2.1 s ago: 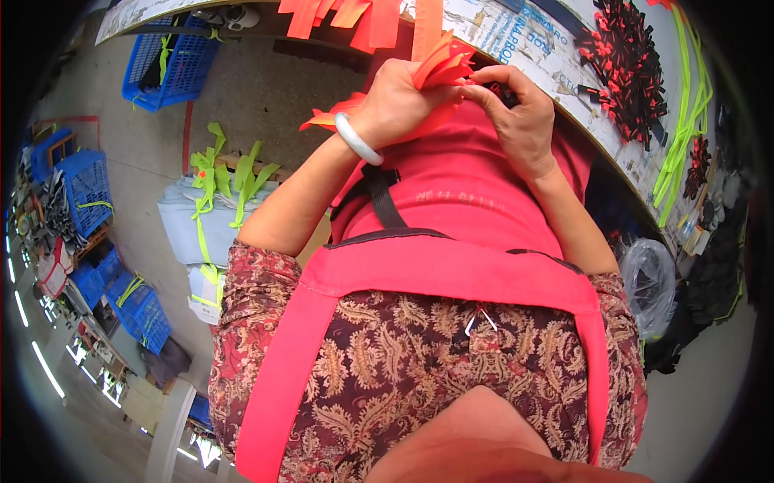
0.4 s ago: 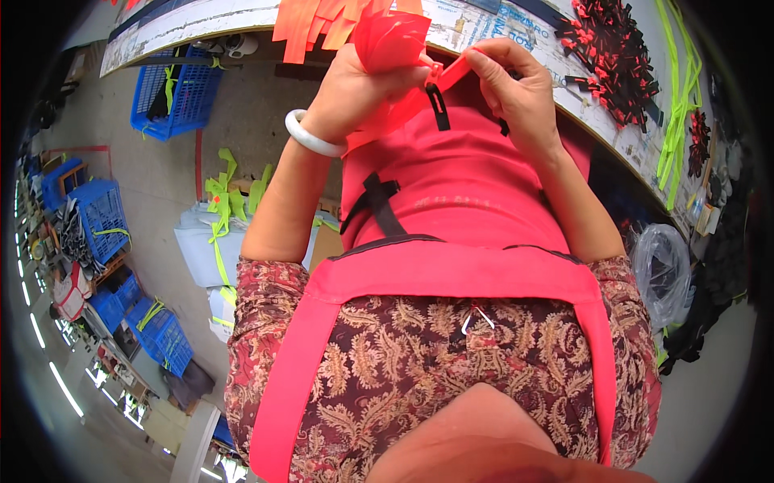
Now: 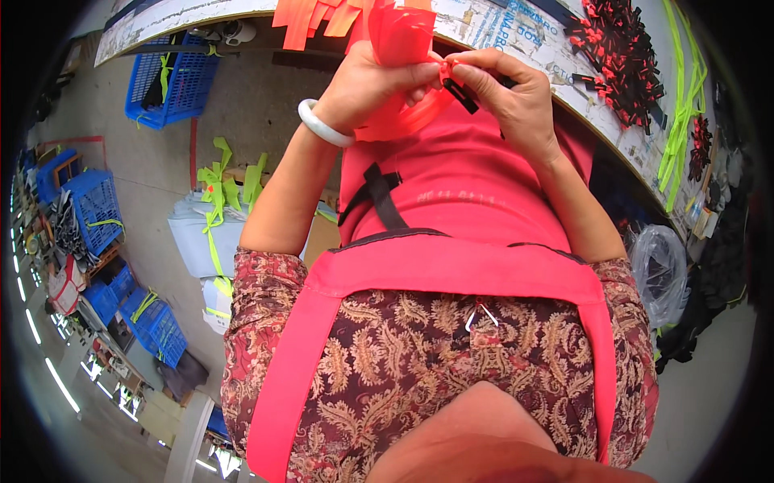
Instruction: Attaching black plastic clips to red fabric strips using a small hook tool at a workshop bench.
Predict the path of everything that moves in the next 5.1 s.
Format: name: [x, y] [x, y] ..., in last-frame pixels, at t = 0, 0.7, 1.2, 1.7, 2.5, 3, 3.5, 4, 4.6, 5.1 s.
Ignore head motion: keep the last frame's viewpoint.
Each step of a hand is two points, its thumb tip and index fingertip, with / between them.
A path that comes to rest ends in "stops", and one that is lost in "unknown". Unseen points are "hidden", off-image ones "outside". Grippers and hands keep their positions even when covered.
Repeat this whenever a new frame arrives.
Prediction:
bundle of red fabric zipper strips: [399, 54] [394, 56] [395, 58] [397, 63] [377, 64] [380, 74] [382, 79] [379, 78] [367, 62] [366, 77]
red slider clip with black pull tab: [460, 93] [441, 106] [459, 99] [455, 116] [438, 113] [435, 138] [438, 138] [432, 140] [406, 106] [461, 118]
handful of spare black and red clips: [505, 82] [500, 89] [500, 83] [496, 90] [487, 90] [483, 98] [481, 98] [476, 99] [478, 90] [500, 89]
left hand: [438, 71]/[441, 70] [429, 70]/[431, 70] [431, 72]/[433, 73] [427, 83]/[433, 82] [402, 81]/[413, 87] [405, 103]/[418, 100] [402, 106]/[415, 100] [395, 108]/[410, 103] [370, 78]/[373, 96] [419, 112]/[425, 92]
right hand: [461, 73]/[453, 64] [454, 88]/[452, 86] [456, 77]/[453, 78] [452, 95]/[454, 97] [442, 96]/[438, 95] [434, 104]/[434, 107] [437, 113]/[428, 107] [435, 106]/[426, 103] [432, 95]/[426, 88] [453, 84]/[442, 83]

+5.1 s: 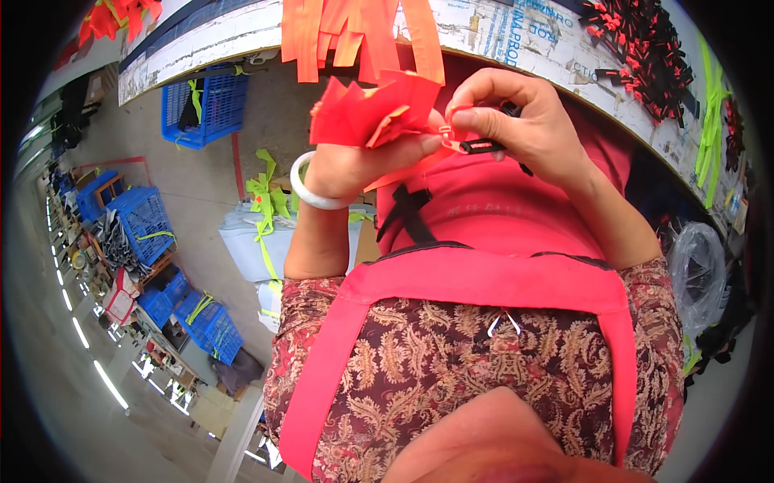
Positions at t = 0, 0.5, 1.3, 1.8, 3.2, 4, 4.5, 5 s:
bundle of red fabric zipper strips: [375, 115] [375, 95] [399, 106] [387, 94] [376, 88] [384, 85] [453, 46] [468, 31]
red slider clip with black pull tab: [474, 145] [450, 158] [452, 176] [467, 146] [455, 130] [427, 151] [496, 131] [517, 112]
handful of spare black and red clips: [510, 110] [506, 114] [500, 127] [502, 104] [491, 97] hidden hidden hidden
left hand: [433, 141]/[437, 119] [426, 115]/[428, 104] [435, 136]/[436, 124] [428, 118]/[434, 109] [416, 102]/[425, 96] [420, 106]/[421, 108] [496, 84]/[488, 88] [507, 59]/[515, 75]
right hand: [461, 113]/[452, 110] [454, 123]/[457, 125] [464, 145]/[468, 143] [457, 120]/[457, 121] [447, 109]/[445, 109] [645, 86]/[644, 84] [736, 188]/[735, 195] [744, 186]/[740, 172]

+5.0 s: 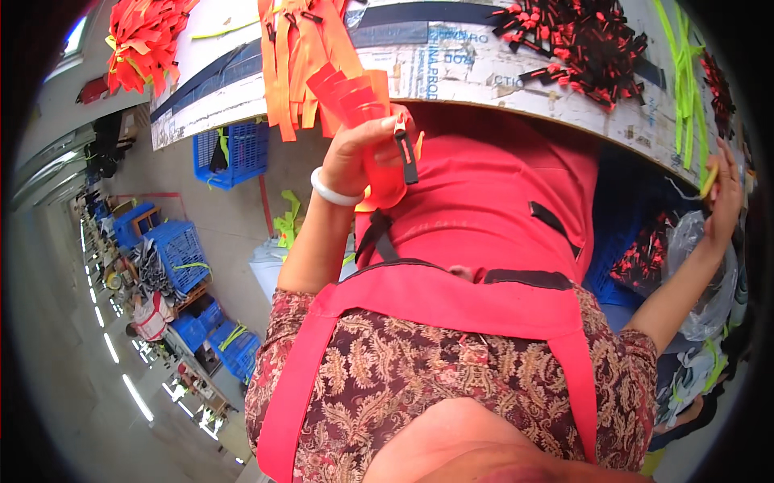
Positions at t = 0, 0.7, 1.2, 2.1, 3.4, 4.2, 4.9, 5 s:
bundle of red fabric zipper strips: [360, 106] [337, 121] [338, 123] [334, 124] [327, 136] [333, 139] stops
red slider clip with black pull tab: [406, 153] [369, 169] [390, 169] [366, 172] [383, 185] stops
yellow-handled hook tool: [709, 181] [432, 195] [440, 217] [435, 218] [445, 221] [429, 193] stops
left hand: [389, 118]/[406, 125] [351, 137]/[371, 143] [371, 140]/[384, 140] [359, 142]/[376, 137] [360, 153]/[377, 152] [366, 160]/[378, 163] stops
right hand: [721, 157]/[716, 142] [420, 188]/[416, 179] [414, 185]/[409, 184] [413, 190]/[408, 191] [421, 195]/[402, 161] [437, 202]/[409, 171] stops

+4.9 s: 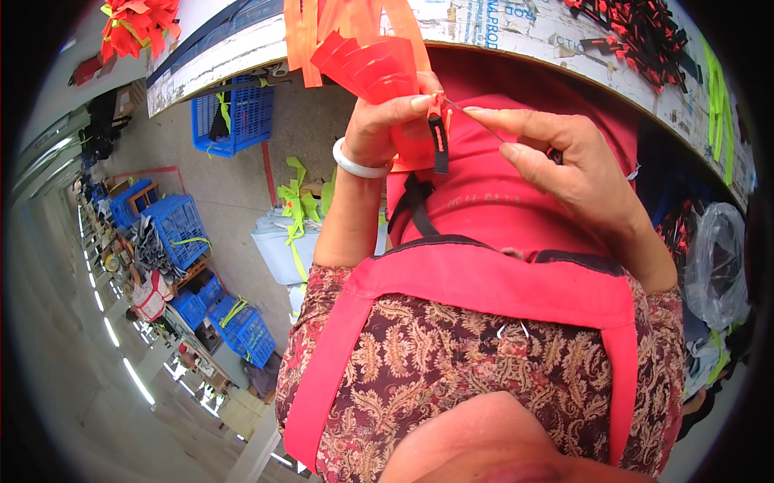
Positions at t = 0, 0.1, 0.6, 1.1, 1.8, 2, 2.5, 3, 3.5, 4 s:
bundle of red fabric zipper strips: [377, 75] [377, 78] [373, 78] [359, 69] [365, 71] [361, 73] [361, 70] [360, 72] [396, 81] [343, 67]
red slider clip with black pull tab: [438, 139] [442, 140] [441, 133] [372, 86] [377, 94] [378, 98] [373, 93] [374, 94] [421, 109] [354, 79]
yellow-handled hook tool: [503, 142] [504, 144] [491, 140] [490, 134] [483, 138] [485, 140] [471, 144] [483, 142] [515, 174] [582, 70]
handful of spare black and red clips: [555, 156] [551, 159] [534, 152] [540, 153] [530, 157] [522, 166] [523, 167] [530, 161] [536, 143] hidden
left hand: [419, 99]/[431, 105] [423, 100]/[430, 104] [419, 96]/[427, 84] [389, 89]/[406, 88] [400, 97]/[416, 98] [414, 93]/[426, 89] [392, 100]/[408, 100] [397, 92]/[412, 95] [452, 107]/[454, 93] [377, 77]/[386, 59]
right hand: [515, 152]/[476, 114] [518, 152]/[478, 118] [497, 151]/[464, 110] [494, 143]/[467, 96] [486, 148]/[456, 101] [488, 148]/[459, 103] [481, 158]/[451, 109] [486, 152]/[459, 105] [493, 136]/[472, 92] [581, 81]/[579, 69]

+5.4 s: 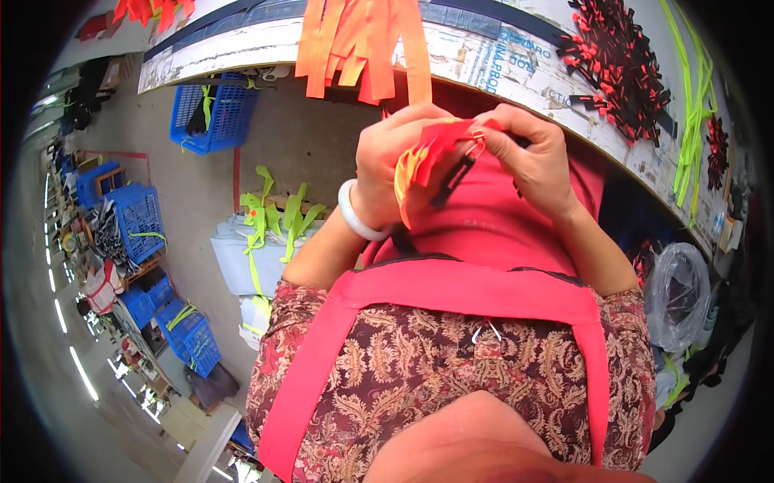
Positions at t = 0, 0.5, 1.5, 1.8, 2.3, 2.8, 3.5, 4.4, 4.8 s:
bundle of red fabric zipper strips: [426, 151] [437, 96] [426, 87] [430, 93] [395, 98] [396, 100] [402, 106] [403, 107] [395, 97]
red slider clip with black pull tab: [456, 175] [494, 138] [484, 131] [485, 141] [461, 148] [460, 152] [466, 167] [459, 165] [463, 138]
handful of spare black and red clips: [520, 142] hidden hidden hidden [513, 122] [510, 127] [507, 127] stops
left hand: [461, 140]/[462, 122] [470, 126]/[468, 117] [458, 114]/[458, 115] [458, 116]/[457, 113] [432, 114]/[439, 112] [432, 116]/[439, 114] [443, 129]/[445, 119] [437, 128]/[444, 124] [435, 118]/[443, 113]
right hand: [476, 131]/[470, 124] [493, 101]/[487, 108] [487, 94]/[483, 99] [488, 105]/[482, 108] [470, 120]/[462, 115] [464, 130]/[461, 126] [469, 136]/[471, 141] [465, 134]/[469, 139] [466, 126]/[464, 131]

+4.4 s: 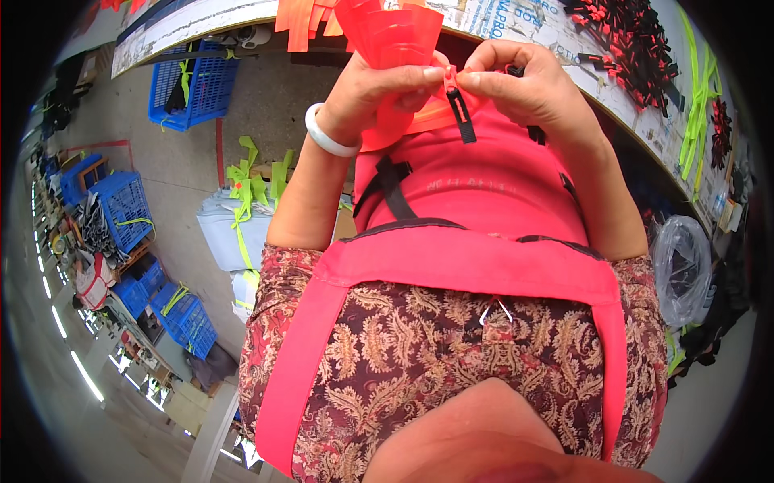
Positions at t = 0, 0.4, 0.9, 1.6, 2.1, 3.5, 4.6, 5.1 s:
bundle of red fabric zipper strips: [394, 46] [384, 35] [396, 36] [364, 40] [379, 51] [364, 49] [366, 56] [367, 61]
red slider clip with black pull tab: [460, 111] [464, 81] [459, 99] [436, 96] [443, 114] [407, 103] [431, 120] [435, 126]
handful of spare black and red clips: [515, 71] [511, 67] [512, 66] [504, 71] [498, 78] [492, 77] [485, 77] [481, 78]
left hand: [434, 69]/[442, 65] [432, 58]/[440, 55] [433, 60]/[442, 61] [396, 58]/[411, 63] [409, 71]/[425, 77] [388, 64]/[406, 76] [406, 77]/[419, 79] [412, 82]/[420, 79]
right hand: [467, 76]/[470, 84] [468, 68]/[464, 74] [467, 69]/[467, 74] [455, 71]/[456, 74] [446, 85]/[452, 90] [438, 83]/[436, 80] [438, 86]/[448, 88] [437, 91]/[445, 90]

